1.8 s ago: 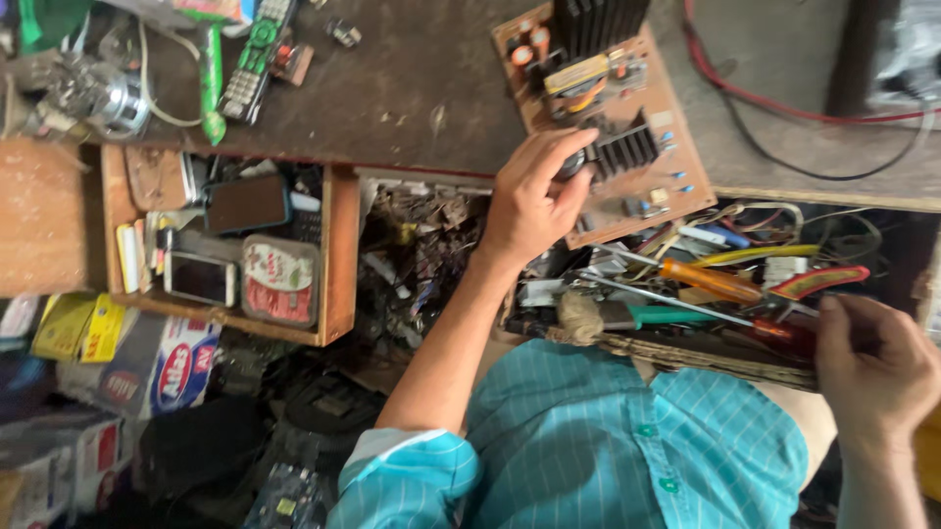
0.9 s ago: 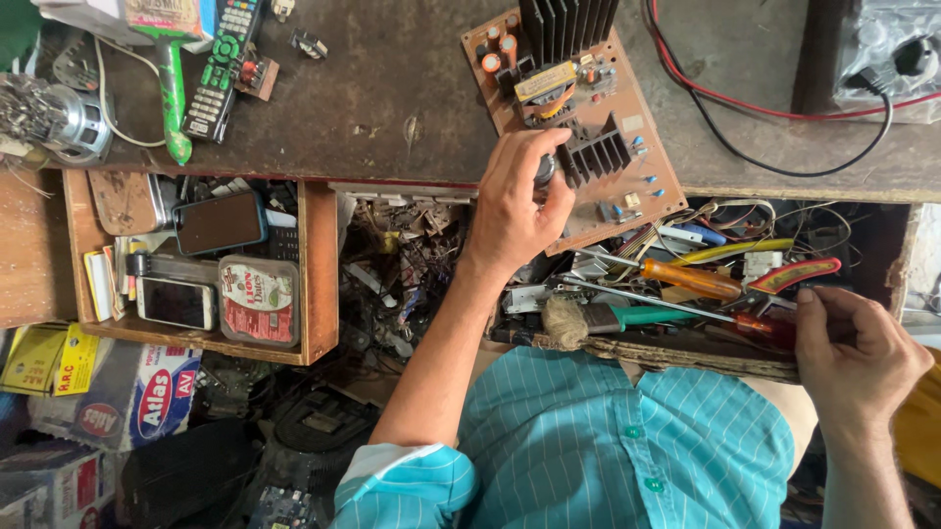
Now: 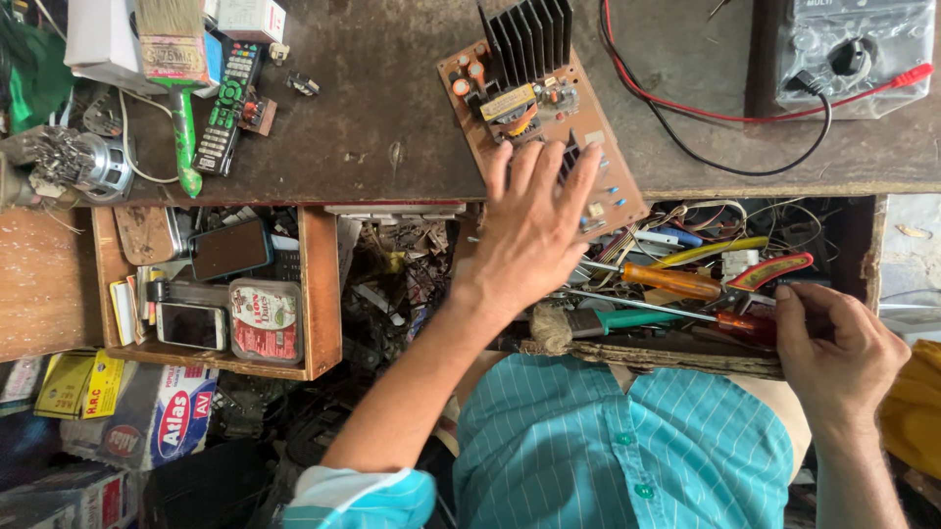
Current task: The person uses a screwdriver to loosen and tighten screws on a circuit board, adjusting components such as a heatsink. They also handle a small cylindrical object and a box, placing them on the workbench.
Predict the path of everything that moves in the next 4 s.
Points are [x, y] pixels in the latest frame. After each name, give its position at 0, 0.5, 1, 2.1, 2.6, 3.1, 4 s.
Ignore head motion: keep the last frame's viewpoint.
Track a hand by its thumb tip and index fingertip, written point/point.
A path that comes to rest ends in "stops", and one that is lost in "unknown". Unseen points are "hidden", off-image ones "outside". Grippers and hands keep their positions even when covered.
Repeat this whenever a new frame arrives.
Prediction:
brown circuit board with black heatsinks: [541, 135] [448, 107] [465, 96] [413, 145] [412, 134] [437, 137] [506, 143]
left hand: [586, 247]/[594, 142] [343, 163]/[382, 99] [496, 126]/[474, 12] outside/[421, 33] outside/[414, 34] unknown
right hand: [789, 288]/[798, 295] [793, 295]/[802, 295] [789, 297]/[795, 295] [773, 300]/[780, 295] [769, 299]/[777, 296] [768, 298]/[777, 294] [775, 291]/[782, 294]

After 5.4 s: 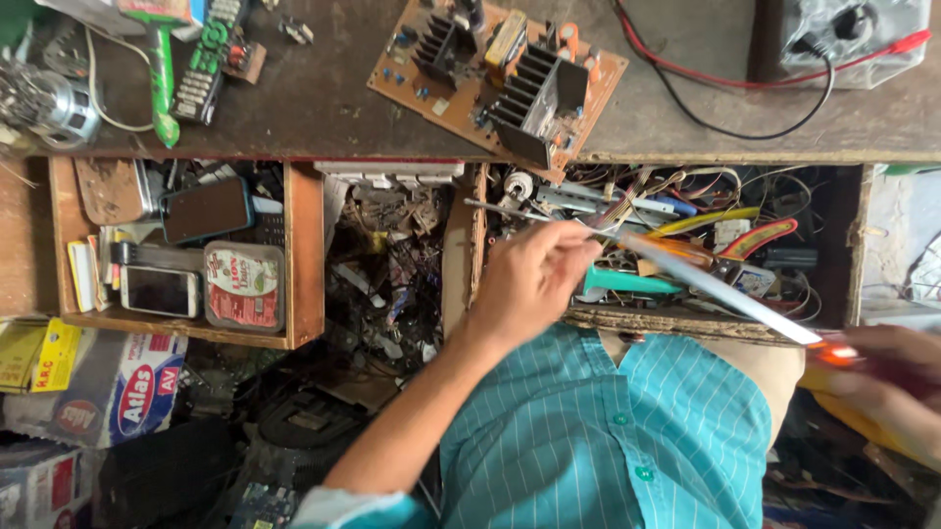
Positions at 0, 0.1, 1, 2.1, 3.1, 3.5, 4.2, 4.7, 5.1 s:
long red-handled screwdriver: [765, 316] [664, 301] [626, 250] [589, 236] [638, 248] [644, 238] [655, 223] [603, 179] [597, 195]
left hand: [583, 250]/[575, 243] [576, 264]/[599, 234] [459, 185]/[471, 190] [561, 232]/[565, 220] [633, 211]/[648, 201] [661, 205]/[661, 198] [692, 177]/[731, 159] outside outside/[436, 26]
right hand: [805, 372]/[796, 336] [742, 359]/[733, 324] [695, 303]/[706, 262] [699, 291]/[673, 262] [733, 292]/[703, 343] [746, 281]/[713, 333] [717, 294]/[708, 259] [683, 281]/[719, 235] [700, 292]/[680, 275]

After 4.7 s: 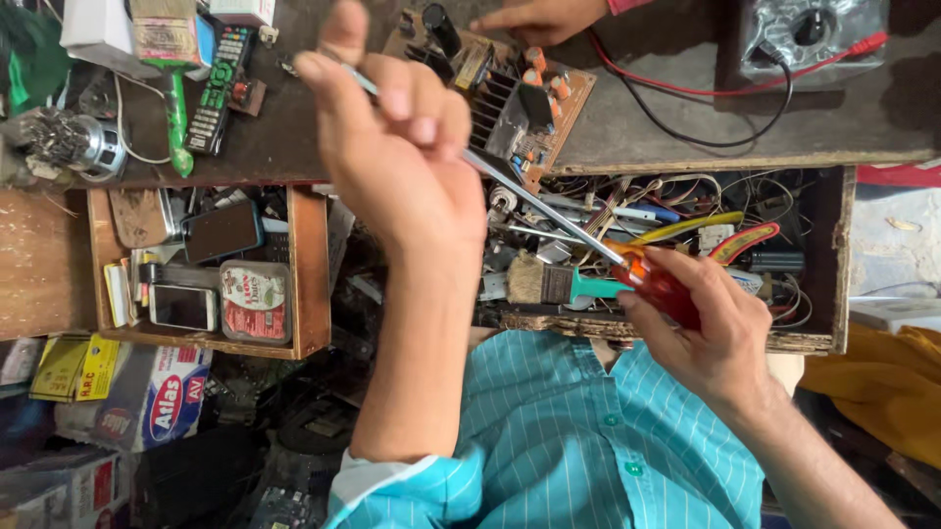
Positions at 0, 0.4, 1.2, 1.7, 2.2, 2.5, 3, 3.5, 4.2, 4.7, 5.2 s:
brown circuit board with black heatsinks: [485, 91] [485, 91] [485, 91] [485, 91] [481, 71] [482, 73] [481, 72] [481, 73] [480, 74] [478, 73] [474, 84]
long red-handled screwdriver: [537, 203] [536, 217] [656, 263] [720, 266] [638, 235] [635, 237] [633, 237] [639, 241] [643, 258] [652, 220] [673, 214]
left hand: [304, 67]/[378, 27] [280, 52]/[352, 84] [408, 116]/[453, 90] [525, 151]/[453, 89] [543, 163]/[431, 95] [548, 159]/[433, 97] [549, 158]/[436, 101] [552, 155]/[441, 106] [534, 157]/[449, 102] [534, 159]/[446, 102] [530, 179]/[453, 125]
right hand: [626, 295]/[653, 251] [642, 305]/[628, 288] [707, 324]/[711, 285] [770, 347]/[794, 309] [689, 310]/[701, 269] [683, 309]/[694, 269] [683, 306]/[690, 269] [709, 292]/[680, 279] [698, 278]/[643, 290] [710, 280]/[717, 245] [813, 255]/[781, 255]

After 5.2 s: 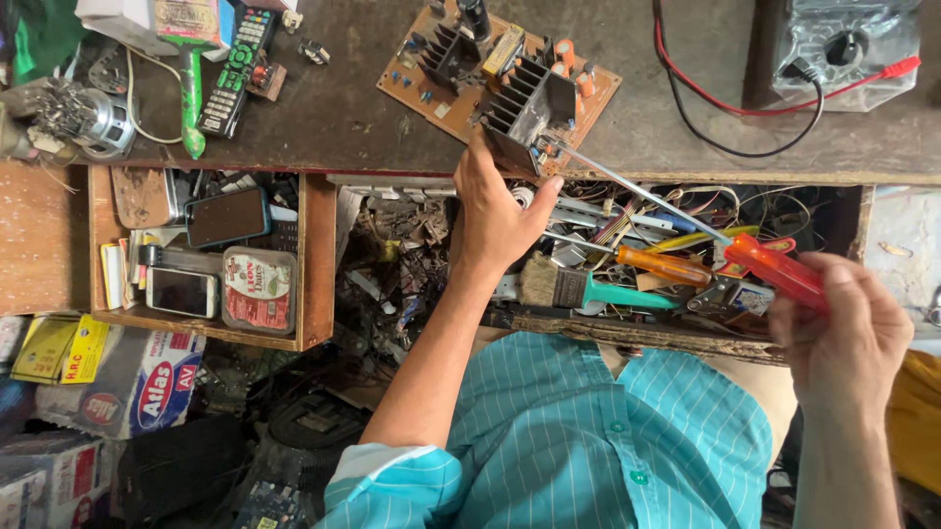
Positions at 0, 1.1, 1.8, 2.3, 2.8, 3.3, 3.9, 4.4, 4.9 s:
right hand: [842, 273]/[808, 272] [819, 272]/[806, 269] [809, 278]/[809, 262] [836, 259]/[802, 263] [815, 272]/[790, 269] [819, 270]/[828, 250] [818, 265]/[812, 258] [840, 255]/[802, 265] [820, 272]/[817, 270]

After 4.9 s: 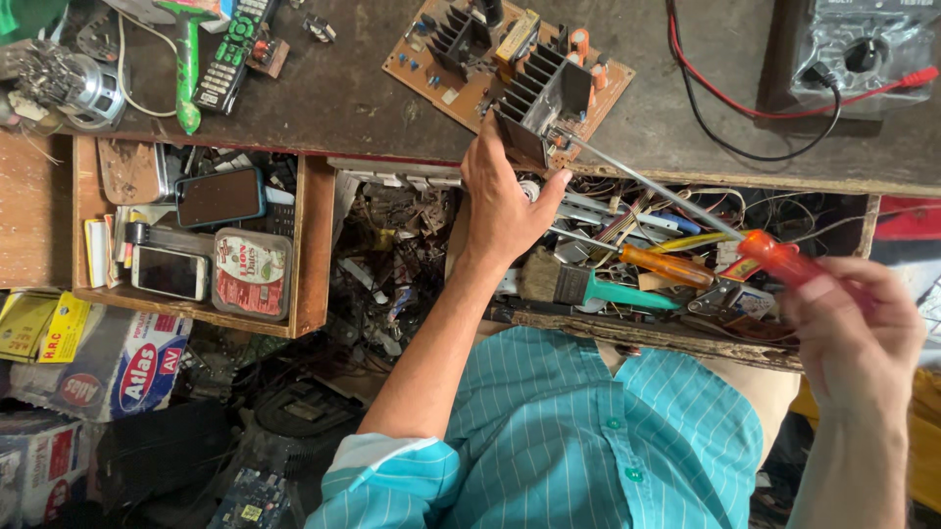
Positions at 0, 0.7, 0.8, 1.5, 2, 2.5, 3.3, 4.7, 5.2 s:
right hand: [827, 280]/[824, 277] [839, 268]/[827, 260] [848, 260]/[818, 269] [861, 265]/[823, 273] [836, 266]/[806, 267] [824, 285]/[842, 264] [861, 268]/[832, 273] [846, 264]/[811, 265] [824, 284]/[837, 263]

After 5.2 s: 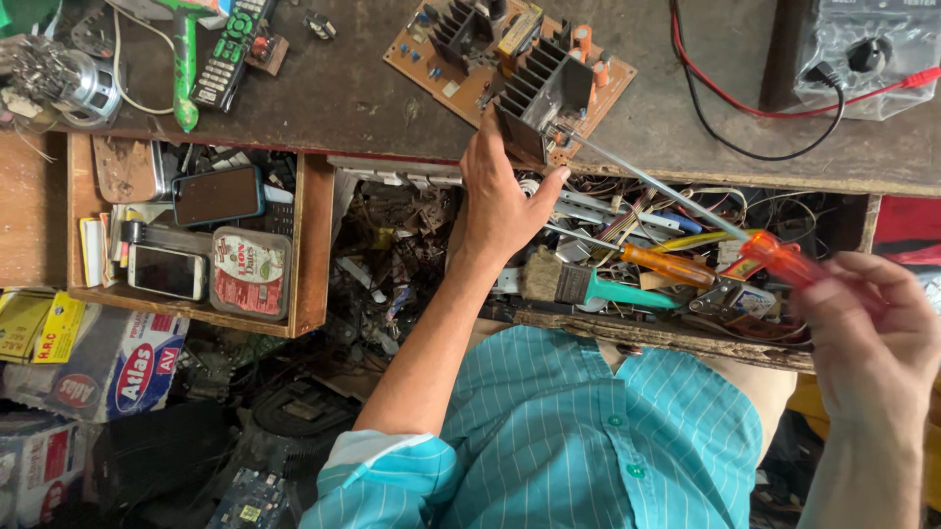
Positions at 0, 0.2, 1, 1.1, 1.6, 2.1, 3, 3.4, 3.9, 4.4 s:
long red-handled screwdriver: [725, 225] [722, 229] [725, 225] [721, 224] [703, 218] [709, 219] [705, 226] [711, 221] [708, 270] [686, 275]
left hand: [563, 174]/[490, 105] [562, 176]/[490, 106] [563, 174]/[490, 105] [563, 174]/[491, 105] [562, 173]/[492, 102] [561, 172]/[490, 103] [561, 172]/[491, 103] [562, 175]/[491, 108] [540, 191]/[536, 165] [521, 206]/[534, 201]
right hand: [828, 284]/[840, 263] [823, 283]/[838, 261] [815, 285]/[831, 267] [822, 286]/[840, 266] [825, 275]/[812, 264] [810, 283]/[813, 269] [828, 274]/[800, 271] [823, 281]/[811, 278] [853, 337]/[841, 336] [835, 327]/[822, 327]

